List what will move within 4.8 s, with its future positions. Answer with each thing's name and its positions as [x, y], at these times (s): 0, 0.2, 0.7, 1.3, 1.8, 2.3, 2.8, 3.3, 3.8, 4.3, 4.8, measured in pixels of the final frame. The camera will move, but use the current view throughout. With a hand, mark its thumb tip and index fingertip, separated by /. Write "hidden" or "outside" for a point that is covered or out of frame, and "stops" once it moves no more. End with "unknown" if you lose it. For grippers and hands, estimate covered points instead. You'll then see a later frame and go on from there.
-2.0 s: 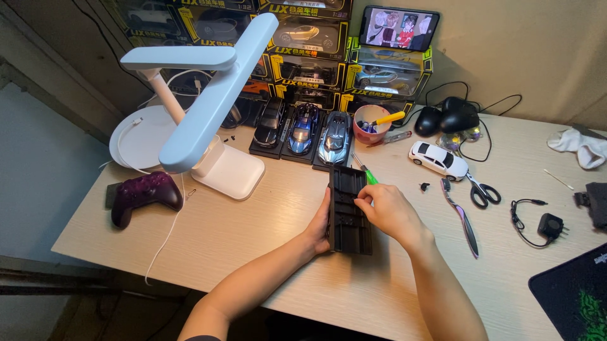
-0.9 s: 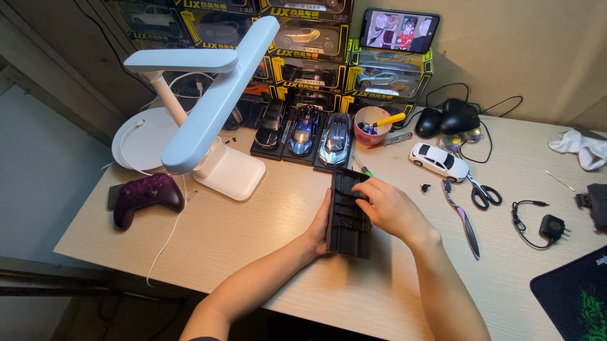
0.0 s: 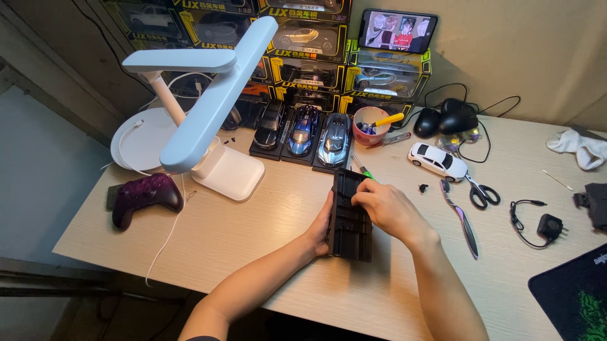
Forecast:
black plastic display base: [352, 216] [350, 213] [351, 214] [352, 217] [351, 214] [351, 216] [351, 215] [365, 211] [351, 215] stops
left hand: [334, 192]/[362, 206] [332, 188]/[362, 201] [332, 190]/[362, 203] [335, 191]/[364, 207] [333, 192]/[361, 205] [335, 191]/[362, 206] [333, 192]/[361, 205] [339, 188]/[376, 196] [334, 194]/[366, 206] stops
right hand: [361, 199]/[357, 204] [356, 203]/[363, 203] [356, 201]/[364, 210] [362, 197]/[361, 196] [357, 203]/[363, 205] [362, 198]/[359, 198] [359, 206]/[357, 202] [367, 201]/[372, 196] [356, 204]/[366, 206] [362, 206]/[362, 204] [359, 202]/[370, 209]

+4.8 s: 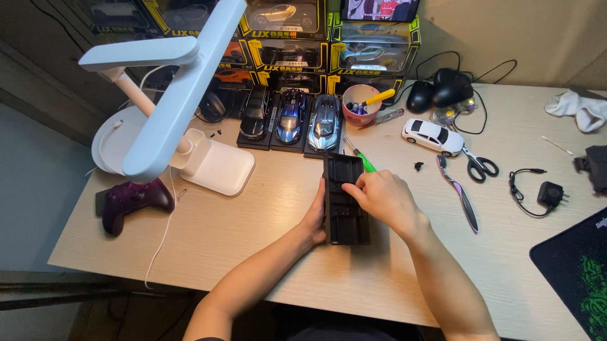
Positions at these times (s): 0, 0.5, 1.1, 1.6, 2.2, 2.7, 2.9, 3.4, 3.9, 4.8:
black plastic display base: [346, 199] [346, 199] [344, 199] [343, 200] [344, 200] [344, 200] [340, 197] [340, 198] [341, 199] [366, 191]
small black fastener knob: hidden hidden hidden hidden hidden hidden [380, 169] [433, 161] [425, 161] [415, 159]
right hand: [348, 186]/[360, 192] [349, 188]/[350, 183] [353, 187]/[351, 191] [353, 187]/[348, 182] [354, 182]/[351, 184] [356, 182]/[350, 178] [382, 166]/[378, 161] [440, 161]/[439, 155] [433, 158]/[434, 153] [385, 203]/[382, 166]

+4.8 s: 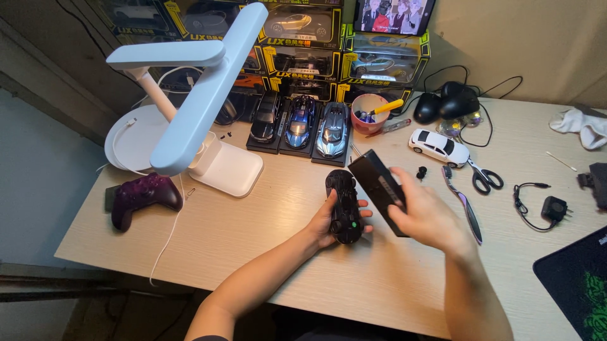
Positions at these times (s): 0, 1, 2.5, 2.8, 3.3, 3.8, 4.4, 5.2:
black plastic display base: [384, 191] [483, 244] [475, 250] stops
dark purple model car: [343, 207] [343, 205] [341, 205] [341, 205] [341, 204] [334, 197] stops
purple and gray toothbrush: [464, 200] [464, 200] [480, 200] [465, 192] [481, 205] stops
green-handled screwdriver: [357, 152] [357, 152] [357, 152] [357, 152] [367, 164] [365, 176] [351, 203] [366, 212]
left hand: [336, 190]/[359, 195] [333, 188]/[355, 195] [322, 179]/[361, 188] [321, 179]/[360, 188] [322, 180]/[360, 187] [321, 179]/[352, 181] stops
right hand: [392, 209]/[390, 173] [457, 261]/[501, 219] [484, 210]/[484, 201] [466, 183]/[466, 177] [378, 176]/[384, 174] [404, 174]/[411, 165] [362, 197]/[364, 195] [359, 205]/[369, 199]

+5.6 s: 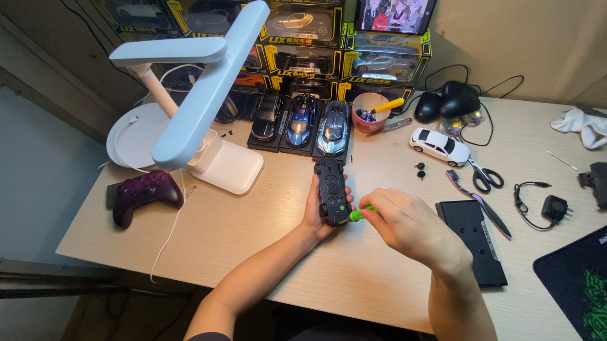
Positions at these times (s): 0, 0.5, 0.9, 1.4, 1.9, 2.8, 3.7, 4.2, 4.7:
left hand: [313, 175]/[346, 176] [316, 175]/[348, 177] [317, 175]/[350, 178] [317, 176]/[349, 178] [317, 176]/[349, 178] [317, 175]/[348, 178] [321, 177]/[350, 178] stops
right hand: [364, 211]/[363, 209] [362, 213]/[362, 210] [365, 206]/[368, 205] [369, 207]/[376, 207] [372, 211]/[370, 206] [372, 220]/[370, 207] [368, 222]/[373, 208] [370, 205]/[369, 197] [368, 229]/[364, 196]

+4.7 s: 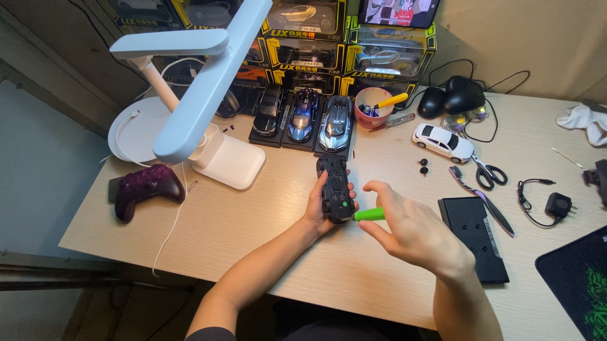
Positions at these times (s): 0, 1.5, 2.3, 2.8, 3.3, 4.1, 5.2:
dark purple model car: [335, 189] [336, 189] [334, 178] stops
green-handled screwdriver: [369, 214] [380, 215] [374, 198] [375, 200] [377, 202] stops
left hand: [325, 171]/[350, 172] [338, 188]/[358, 177] [343, 207]/[342, 175] stops
right hand: [370, 225]/[367, 192] [378, 211]/[386, 207] [371, 193]/[380, 193] [375, 192]/[382, 192] [384, 203]/[380, 186] [374, 210]/[382, 192] [379, 196]/[386, 168]

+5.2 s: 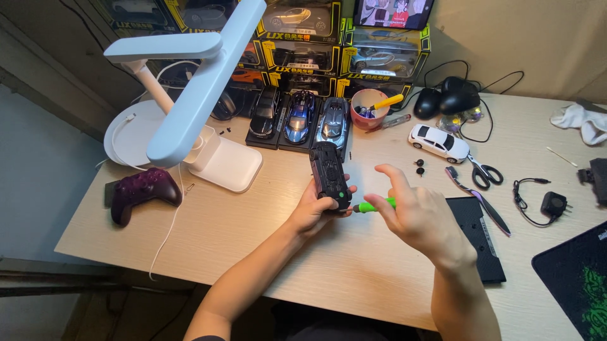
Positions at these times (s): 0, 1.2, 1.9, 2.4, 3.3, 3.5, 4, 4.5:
dark purple model car: [330, 176] [328, 176] [327, 169] [353, 187] [316, 165] [315, 165] [314, 165] [320, 167]
green-handled screwdriver: [371, 206] [373, 203] [403, 202] [407, 204] [355, 190] [354, 190] [352, 192] [358, 193]
left hand: [338, 206]/[335, 176] [338, 206]/[335, 175] [338, 201]/[328, 169] [332, 206]/[344, 176] [325, 188]/[324, 164] [325, 188]/[323, 163] [326, 189]/[322, 164] [330, 190]/[325, 167]
right hand: [374, 196]/[380, 168] [382, 211]/[378, 189] [404, 212]/[410, 192] [412, 214]/[417, 195] [360, 190]/[362, 182] [359, 191]/[360, 183] [352, 192]/[363, 191] [360, 199]/[367, 186]

